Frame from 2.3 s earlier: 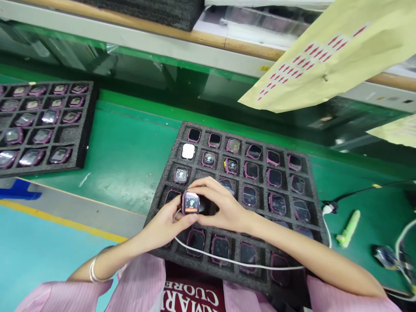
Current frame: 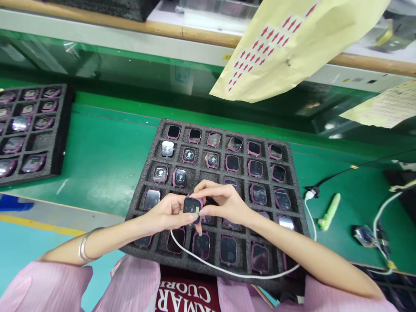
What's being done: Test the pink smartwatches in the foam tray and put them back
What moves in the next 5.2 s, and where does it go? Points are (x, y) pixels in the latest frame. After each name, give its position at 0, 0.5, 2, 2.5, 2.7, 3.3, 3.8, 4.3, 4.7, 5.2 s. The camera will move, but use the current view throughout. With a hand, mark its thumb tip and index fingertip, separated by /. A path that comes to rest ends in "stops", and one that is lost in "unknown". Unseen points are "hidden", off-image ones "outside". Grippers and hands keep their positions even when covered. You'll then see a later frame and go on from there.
black charging dock with white cable: hidden hidden hidden (213, 192) (208, 190) (206, 201) (208, 192) (207, 204) hidden hidden
pink smartwatch: (192, 207) (193, 202) (207, 184) stops
pink smartwatch: (231, 185) (231, 185) (222, 200) (226, 200) (229, 201) (225, 221) (233, 216) (218, 206) (217, 209) (217, 209)
left hand: (199, 215)/(198, 219) (202, 205)/(198, 207) (233, 218)/(225, 208) (230, 214)/(223, 200) (225, 210)/(216, 198) (223, 226)/(207, 200) (233, 226)/(216, 191) (229, 222)/(226, 209) (230, 215)/(223, 214) (228, 219)/(218, 219)
right hand: (201, 214)/(191, 199) (193, 216)/(189, 193) (226, 211)/(223, 191) (232, 209)/(228, 193) (235, 209)/(226, 197) (237, 239)/(216, 208) (251, 216)/(223, 203) (225, 218)/(215, 197) (220, 216)/(210, 197) (218, 223)/(215, 197)

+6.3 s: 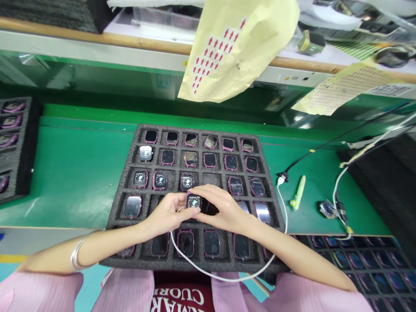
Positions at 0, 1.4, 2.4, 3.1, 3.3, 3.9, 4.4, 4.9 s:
pink smartwatch: (194, 202) (212, 183) stops
pink smartwatch: (235, 185) (243, 191) (211, 202) (211, 204) (211, 204) (211, 204) (239, 181) (236, 185)
left hand: (203, 207)/(199, 208) (223, 220)/(219, 207) (218, 206)/(214, 207) (221, 209)/(214, 210) (222, 208)/(215, 209) (221, 209)/(217, 208) (221, 219)/(219, 207) (227, 219)/(223, 210)
right hand: (194, 212)/(189, 193) (238, 200)/(234, 184) (210, 210)/(208, 192) (208, 216)/(209, 195) (209, 218)/(210, 195) (210, 215)/(210, 195) (234, 193)/(234, 178) (259, 195)/(251, 180)

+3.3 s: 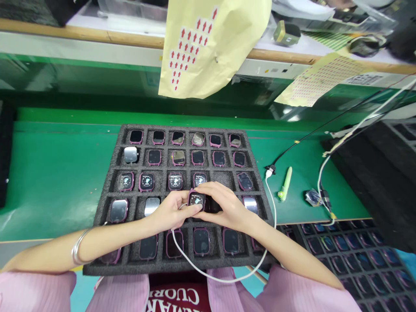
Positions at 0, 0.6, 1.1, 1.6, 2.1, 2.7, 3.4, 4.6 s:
pink smartwatch: (197, 201) (198, 201) (225, 175) (223, 181) stops
pink smartwatch: (245, 181) (245, 181) (245, 181) (245, 181) (247, 184) (202, 200) (202, 202) (204, 205)
left hand: (206, 204)/(202, 206) (206, 205)/(203, 204) (207, 215)/(206, 203) (213, 214)/(210, 206) (213, 218)/(209, 208) (212, 204)/(208, 206) (216, 205)/(210, 205) (213, 213)/(215, 209)
right hand: (195, 214)/(195, 192) (196, 212)/(195, 192) (220, 188)/(219, 173) (246, 188)/(238, 173) (240, 195)/(235, 175) (206, 206)/(196, 190) (202, 213)/(198, 192) (206, 216)/(203, 196)

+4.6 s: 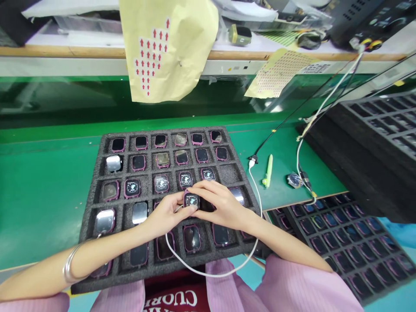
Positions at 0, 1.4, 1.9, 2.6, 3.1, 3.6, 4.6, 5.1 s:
black charging dock with white cable: hidden (195, 208) (187, 201) hidden hidden (185, 199) (175, 201) hidden
pink smartwatch: (191, 201) (230, 174) stops
pink smartwatch: (237, 196) (242, 201) (196, 205) (193, 207) (192, 206) (240, 198) stops
pink smartwatch: (217, 201) (217, 201) (217, 201) (217, 201) (217, 201) (217, 201) (185, 199) (183, 205)
left hand: (198, 206)/(201, 202) (203, 229)/(201, 211) (202, 225)/(205, 198) (203, 211)/(200, 210) (201, 211)/(200, 208) (194, 213)/(195, 205) (190, 210)/(191, 206) (189, 209)/(186, 211)
right hand: (192, 210)/(187, 192) (242, 212)/(239, 195) (196, 215)/(188, 195) (189, 221)/(187, 197) (189, 221)/(186, 196) (240, 207)/(234, 187) (182, 209)/(177, 192) (177, 218)/(176, 196)

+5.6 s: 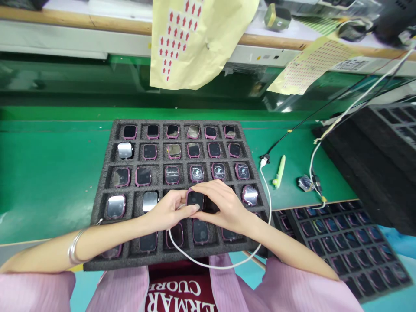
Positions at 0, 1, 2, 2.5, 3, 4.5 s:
pink smartwatch: (196, 201) (196, 217) (198, 215) (195, 222) (195, 208) (259, 154)
left hand: (205, 205)/(198, 206) (201, 228)/(203, 230) (202, 228)/(202, 233) (200, 233)/(199, 240) (202, 216)/(198, 221) (188, 197)/(185, 190)
right hand: (192, 213)/(191, 190) (208, 226)/(197, 202) (207, 231)/(192, 202) (207, 235)/(198, 210) (209, 217)/(194, 197) (194, 184)/(196, 173)

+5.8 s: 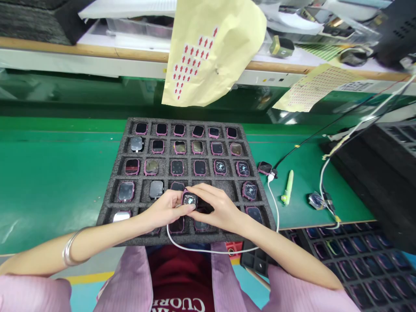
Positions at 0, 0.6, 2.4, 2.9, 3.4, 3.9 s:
pink smartwatch: (190, 200) (190, 201) (207, 187) stops
pink smartwatch: (177, 187) (177, 187) (164, 200) (165, 192) (167, 193) (165, 195)
left hand: (201, 205)/(191, 209) (200, 208)/(192, 209) (172, 207)/(157, 215) (173, 198)/(171, 200) (173, 201)/(172, 203) (172, 199)/(168, 205)
right hand: (189, 210)/(185, 190) (190, 212)/(186, 190) (168, 205)/(163, 187) (170, 200)/(159, 182) (171, 202)/(161, 182) (167, 204)/(158, 184)

